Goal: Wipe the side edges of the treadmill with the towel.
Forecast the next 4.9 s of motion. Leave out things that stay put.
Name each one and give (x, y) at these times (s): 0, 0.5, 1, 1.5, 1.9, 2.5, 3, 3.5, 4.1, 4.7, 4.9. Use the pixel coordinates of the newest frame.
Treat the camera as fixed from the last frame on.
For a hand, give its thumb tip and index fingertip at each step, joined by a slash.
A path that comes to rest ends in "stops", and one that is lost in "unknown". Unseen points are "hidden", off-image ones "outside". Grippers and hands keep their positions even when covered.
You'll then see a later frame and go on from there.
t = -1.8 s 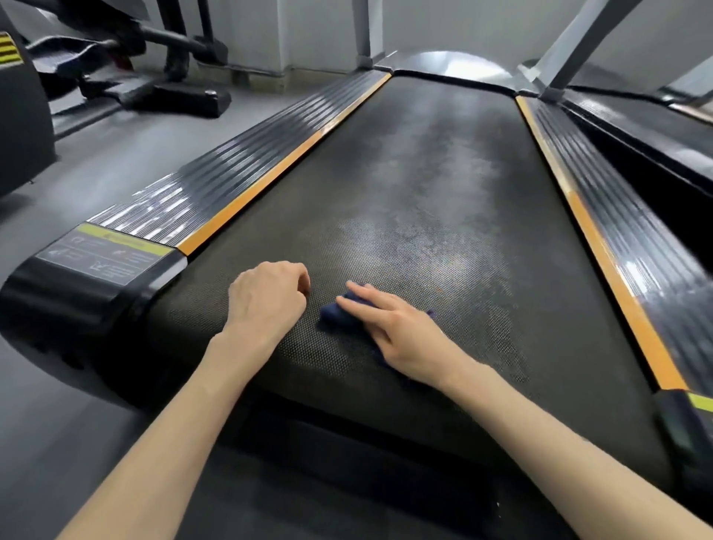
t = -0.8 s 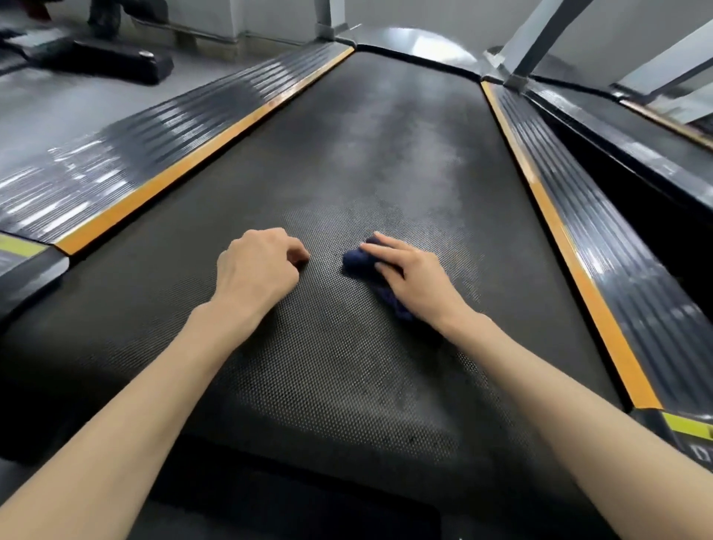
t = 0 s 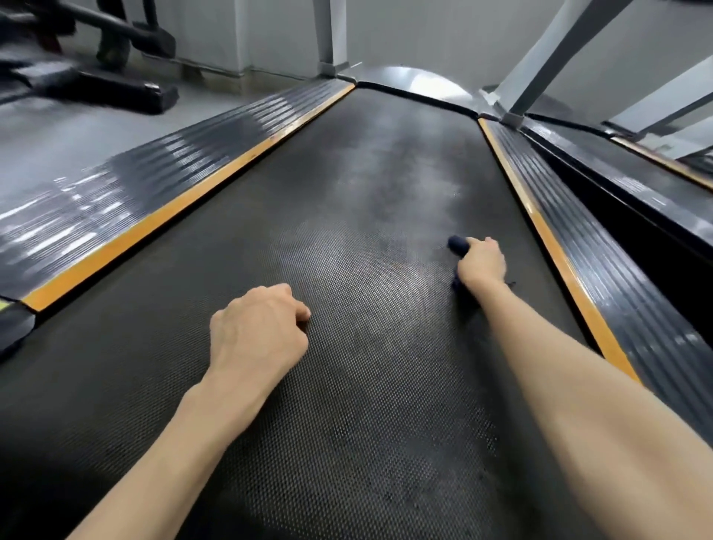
dark blue towel: (460, 254) (462, 258) (483, 297) (462, 338) (452, 350) (516, 349) (526, 421) (475, 378) (472, 390) (458, 330) (494, 303)
left hand: (291, 309)/(305, 301) (285, 310)/(308, 302) (291, 316)/(301, 308) (296, 316)/(297, 306) (376, 305)/(378, 299) (439, 339)/(443, 327) (431, 341)/(437, 324) stops
right hand: (471, 261)/(467, 245) (476, 271)/(463, 244) (499, 301)/(478, 279) (478, 340)/(454, 322) (471, 359)/(446, 335) (539, 357)/(521, 326) (539, 433)/(514, 394) (500, 386)/(470, 352) (491, 420)/(444, 381) (484, 338)/(449, 311) (513, 311)/(488, 282)

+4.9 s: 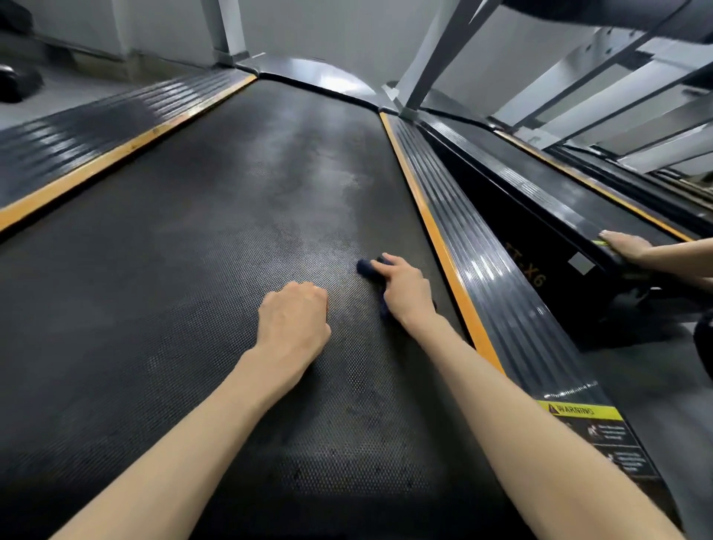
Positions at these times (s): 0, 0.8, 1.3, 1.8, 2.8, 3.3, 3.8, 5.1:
dark blue towel: (375, 274) (353, 367) (366, 303) (344, 332) (361, 360) (324, 352) (336, 348) (333, 348)
left hand: (315, 307)/(322, 295) (310, 304)/(319, 295) (305, 305)/(325, 295) (266, 303)/(305, 293) (357, 287)/(351, 294) (334, 292)/(320, 294) (321, 309)/(317, 315) (375, 323)/(351, 280)
right hand: (390, 278)/(370, 256) (372, 367)/(333, 342) (372, 301)/(358, 284) (357, 326)/(337, 311) (370, 302)/(370, 308) (352, 310)/(364, 290) (371, 326)/(362, 276) (458, 309)/(449, 304)

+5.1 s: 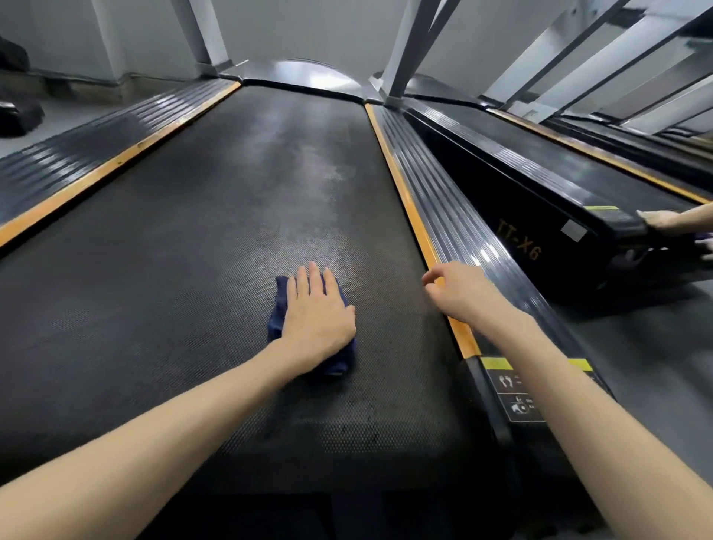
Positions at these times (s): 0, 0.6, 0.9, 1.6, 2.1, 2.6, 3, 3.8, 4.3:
dark blue towel: (312, 328) (345, 287) (373, 397) (384, 406) (382, 405) (376, 391) (362, 368) (363, 389) (291, 354)
left hand: (350, 301)/(325, 264) (368, 266)/(368, 258) (424, 370)/(448, 348) (410, 403)/(419, 378) (413, 397)/(426, 376) (414, 377)/(416, 359) (393, 345)/(403, 329) (395, 379)/(396, 365) (311, 322)/(320, 313)
right hand: (428, 281)/(422, 277) (443, 288)/(436, 276) (440, 297)/(431, 291) (445, 290)/(431, 290) (448, 289)/(431, 289) (445, 290)/(429, 291) (443, 288)/(431, 289) (439, 297)/(424, 291) (440, 299)/(429, 280)

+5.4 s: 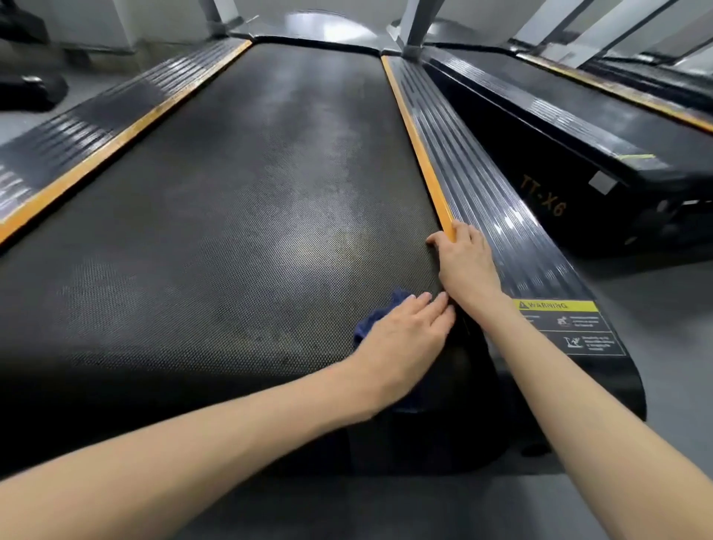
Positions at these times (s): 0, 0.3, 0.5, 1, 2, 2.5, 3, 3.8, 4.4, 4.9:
dark blue towel: (396, 347) (346, 296) (371, 351) (364, 348) (154, 313) (194, 298) (256, 292) (330, 287) (357, 273) (201, 308)
left hand: (427, 336)/(430, 333) (385, 270)/(389, 263) (420, 342)/(445, 329) (406, 346)/(433, 339) (175, 276)/(182, 268) (1, 260)/(58, 298) (0, 279)/(0, 323) (64, 280)/(67, 312) (61, 281)/(61, 311) (63, 288)/(70, 318)
right hand: (448, 247)/(435, 230) (448, 248)/(434, 230) (448, 249)/(435, 229) (447, 249)/(434, 229) (335, 254)/(312, 240) (146, 330)/(187, 287) (248, 316)/(256, 287) (318, 313)/(332, 285) (358, 292)/(362, 266) (204, 340)/(200, 310)

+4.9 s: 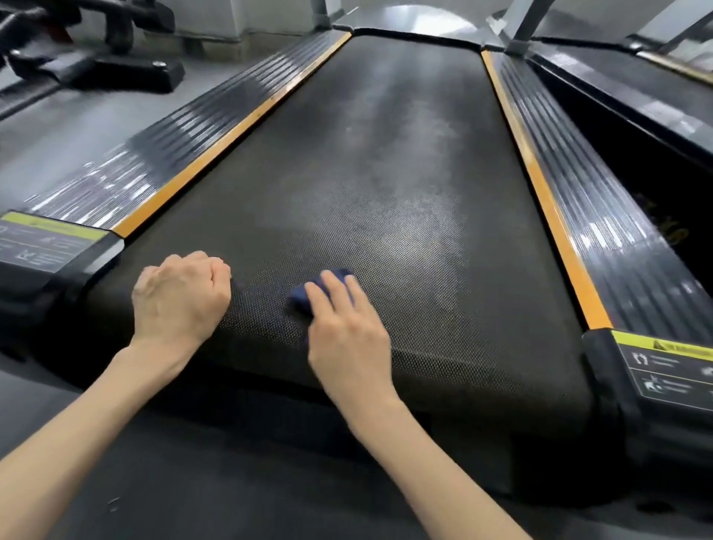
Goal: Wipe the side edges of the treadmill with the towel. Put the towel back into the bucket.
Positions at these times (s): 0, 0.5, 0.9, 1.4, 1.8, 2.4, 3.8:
dark blue towel: (320, 294) (333, 299) (506, 298) (487, 311) (200, 261) (156, 266) hidden
left hand: (213, 258)/(209, 284) (220, 253)/(208, 287) (221, 252)/(211, 285) (200, 248)/(223, 274) (114, 248)/(139, 256) (130, 237)/(139, 263) unknown
right hand: (322, 325)/(317, 295) (337, 325)/(329, 292) (508, 317)/(510, 287) (487, 333)/(495, 304) (187, 273)/(189, 237) (161, 285)/(144, 240) unknown

